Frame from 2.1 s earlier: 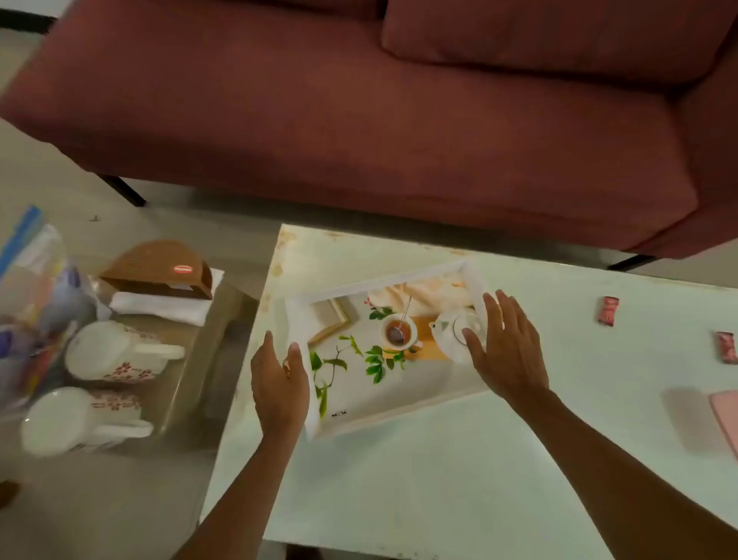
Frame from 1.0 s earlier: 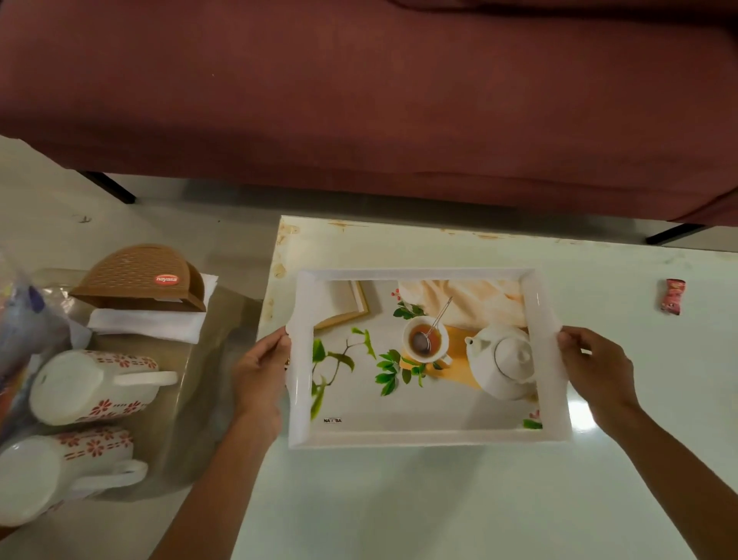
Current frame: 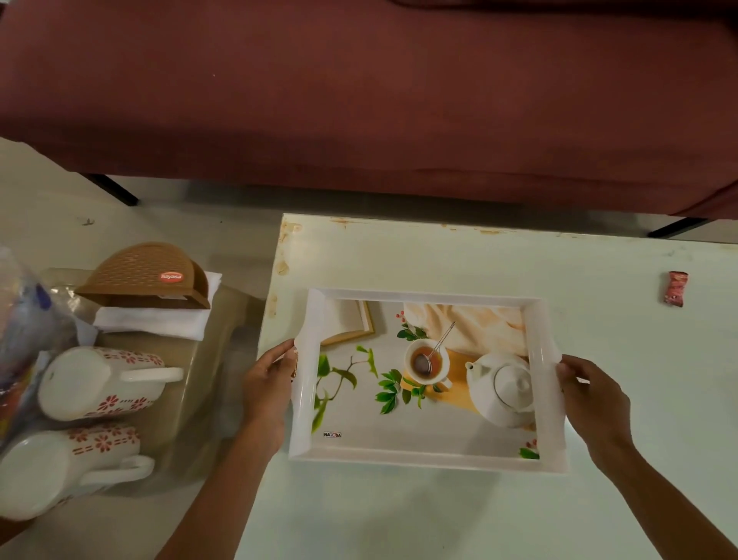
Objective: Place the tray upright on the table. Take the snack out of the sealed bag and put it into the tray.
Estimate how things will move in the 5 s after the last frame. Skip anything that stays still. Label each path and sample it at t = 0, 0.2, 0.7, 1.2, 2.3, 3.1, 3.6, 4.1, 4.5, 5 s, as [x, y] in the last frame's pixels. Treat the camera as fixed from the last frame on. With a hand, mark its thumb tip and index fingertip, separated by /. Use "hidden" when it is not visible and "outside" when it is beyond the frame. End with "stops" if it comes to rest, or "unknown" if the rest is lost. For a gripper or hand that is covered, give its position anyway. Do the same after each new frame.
clear zip bag with blue seal: [29, 329] [29, 329] [29, 329] [29, 329] [54, 341] outside hidden hidden hidden hidden
left hand: [290, 353]/[290, 341] [289, 358]/[280, 344] [293, 400]/[273, 363] outside/[217, 524] outside unknown
right hand: [566, 365]/[560, 359] [557, 370]/[568, 352] [458, 411]/[469, 381] [336, 522]/[358, 458] outside unknown

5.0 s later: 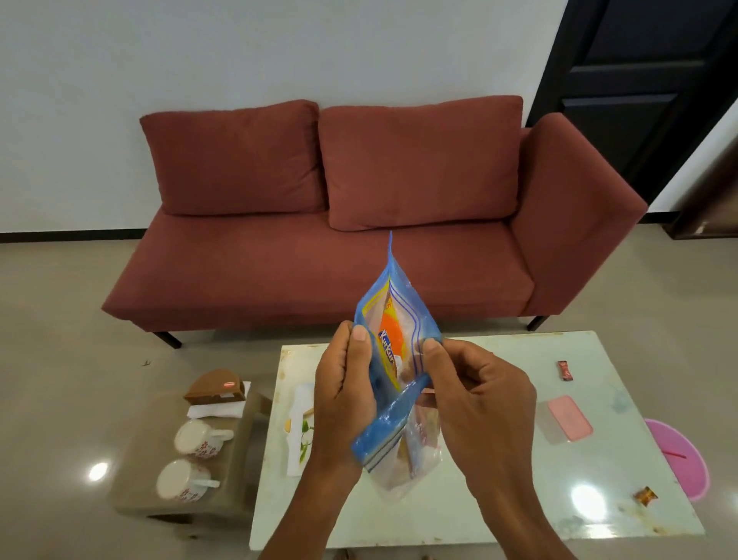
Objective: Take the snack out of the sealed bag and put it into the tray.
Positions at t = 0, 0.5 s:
clear zip bag with blue seal: [395, 375] [361, 372]
pink snack packet: [413, 445] [325, 394]
left hand: [363, 330]/[377, 348] [265, 313]/[269, 349]
right hand: [429, 342]/[419, 354] [473, 342]/[458, 356]

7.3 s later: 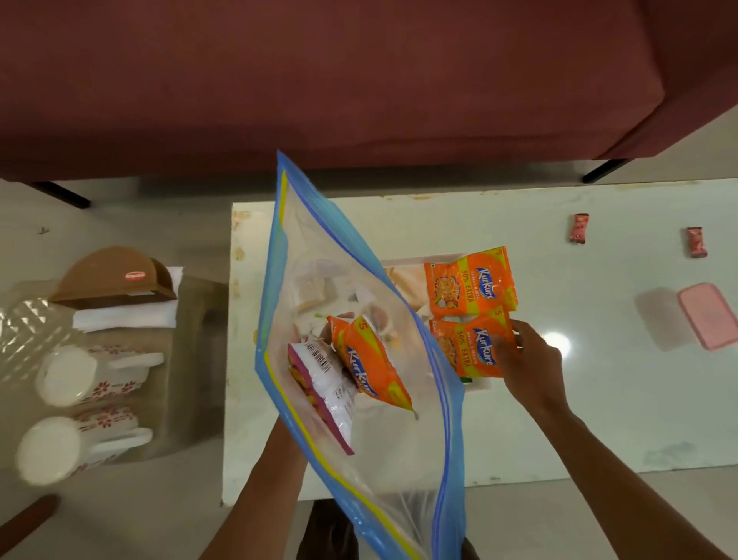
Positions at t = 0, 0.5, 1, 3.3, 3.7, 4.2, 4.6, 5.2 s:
clear zip bag with blue seal: hidden hidden [340, 380] [369, 331] [378, 329] [388, 331] [422, 342] [410, 356]
orange Kurkure snack packet: [473, 344] [506, 341] stops
orange Kurkure snack packet: hidden hidden [403, 341] [595, 302] [466, 342] [449, 347] stops
pink snack packet: hidden hidden [354, 375] [322, 329] [339, 335] [344, 336] [348, 332] [351, 327]

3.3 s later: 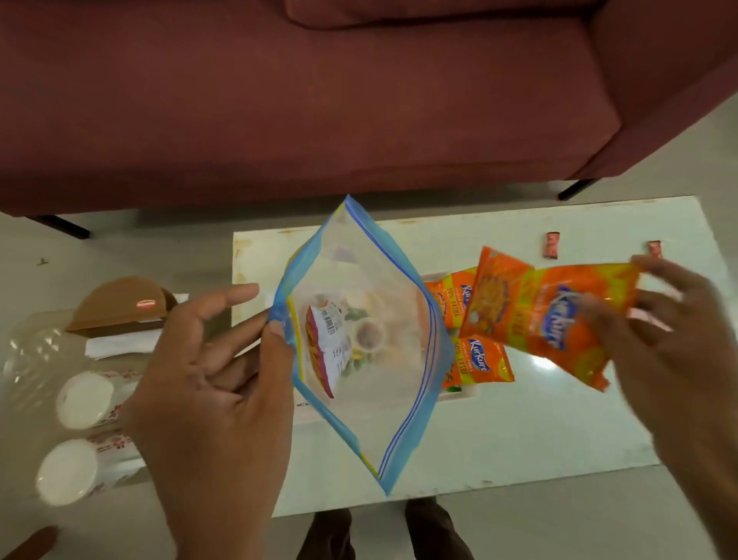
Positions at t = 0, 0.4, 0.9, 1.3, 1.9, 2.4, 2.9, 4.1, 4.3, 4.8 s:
clear zip bag with blue seal: [363, 344] [371, 343] [379, 344] [404, 351] [396, 362] [406, 374] [390, 357] hidden hidden hidden
orange Kurkure snack packet: [548, 314] [452, 353] [438, 365] stops
pink snack packet: [327, 344] [340, 349] [343, 350] [346, 347] [348, 343] [363, 354] [357, 350] hidden hidden hidden
left hand: [283, 318]/[260, 295] [294, 322]/[279, 312] [302, 328]/[294, 319] [328, 343]/[318, 332] [319, 346]/[302, 344] [333, 349]/[316, 342] [314, 341]/[303, 330] unknown
right hand: [596, 305]/[645, 272] [456, 337]/[470, 322] [494, 290]/[498, 284] [351, 365]/[338, 346] [341, 360]/[359, 337] [379, 343]/[369, 306] [345, 348]/[362, 314] unknown

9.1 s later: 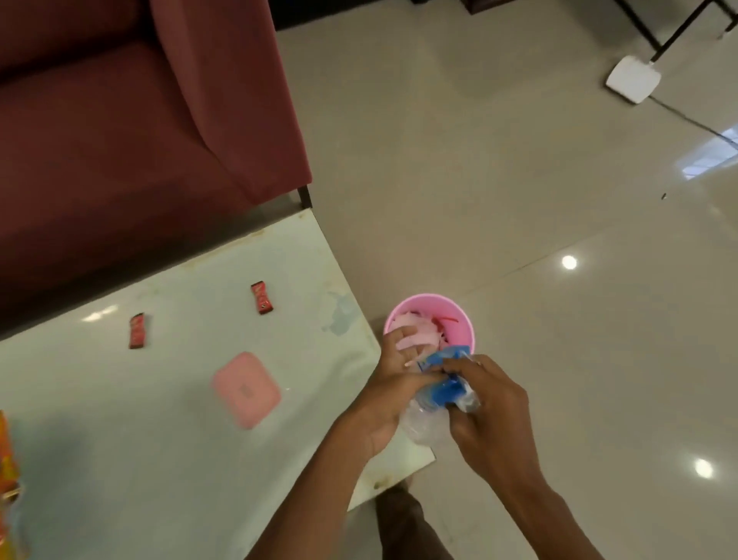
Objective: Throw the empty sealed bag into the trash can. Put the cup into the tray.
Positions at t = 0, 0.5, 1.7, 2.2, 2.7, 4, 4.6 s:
clear zip bag with blue seal: [438, 390] [446, 319] [368, 364] hidden hidden hidden hidden
left hand: [453, 375]/[426, 329] [411, 308]/[411, 306] [362, 366]/[364, 351] unknown
right hand: [451, 406]/[433, 369] [454, 332]/[469, 320] [420, 376]/[420, 357] unknown

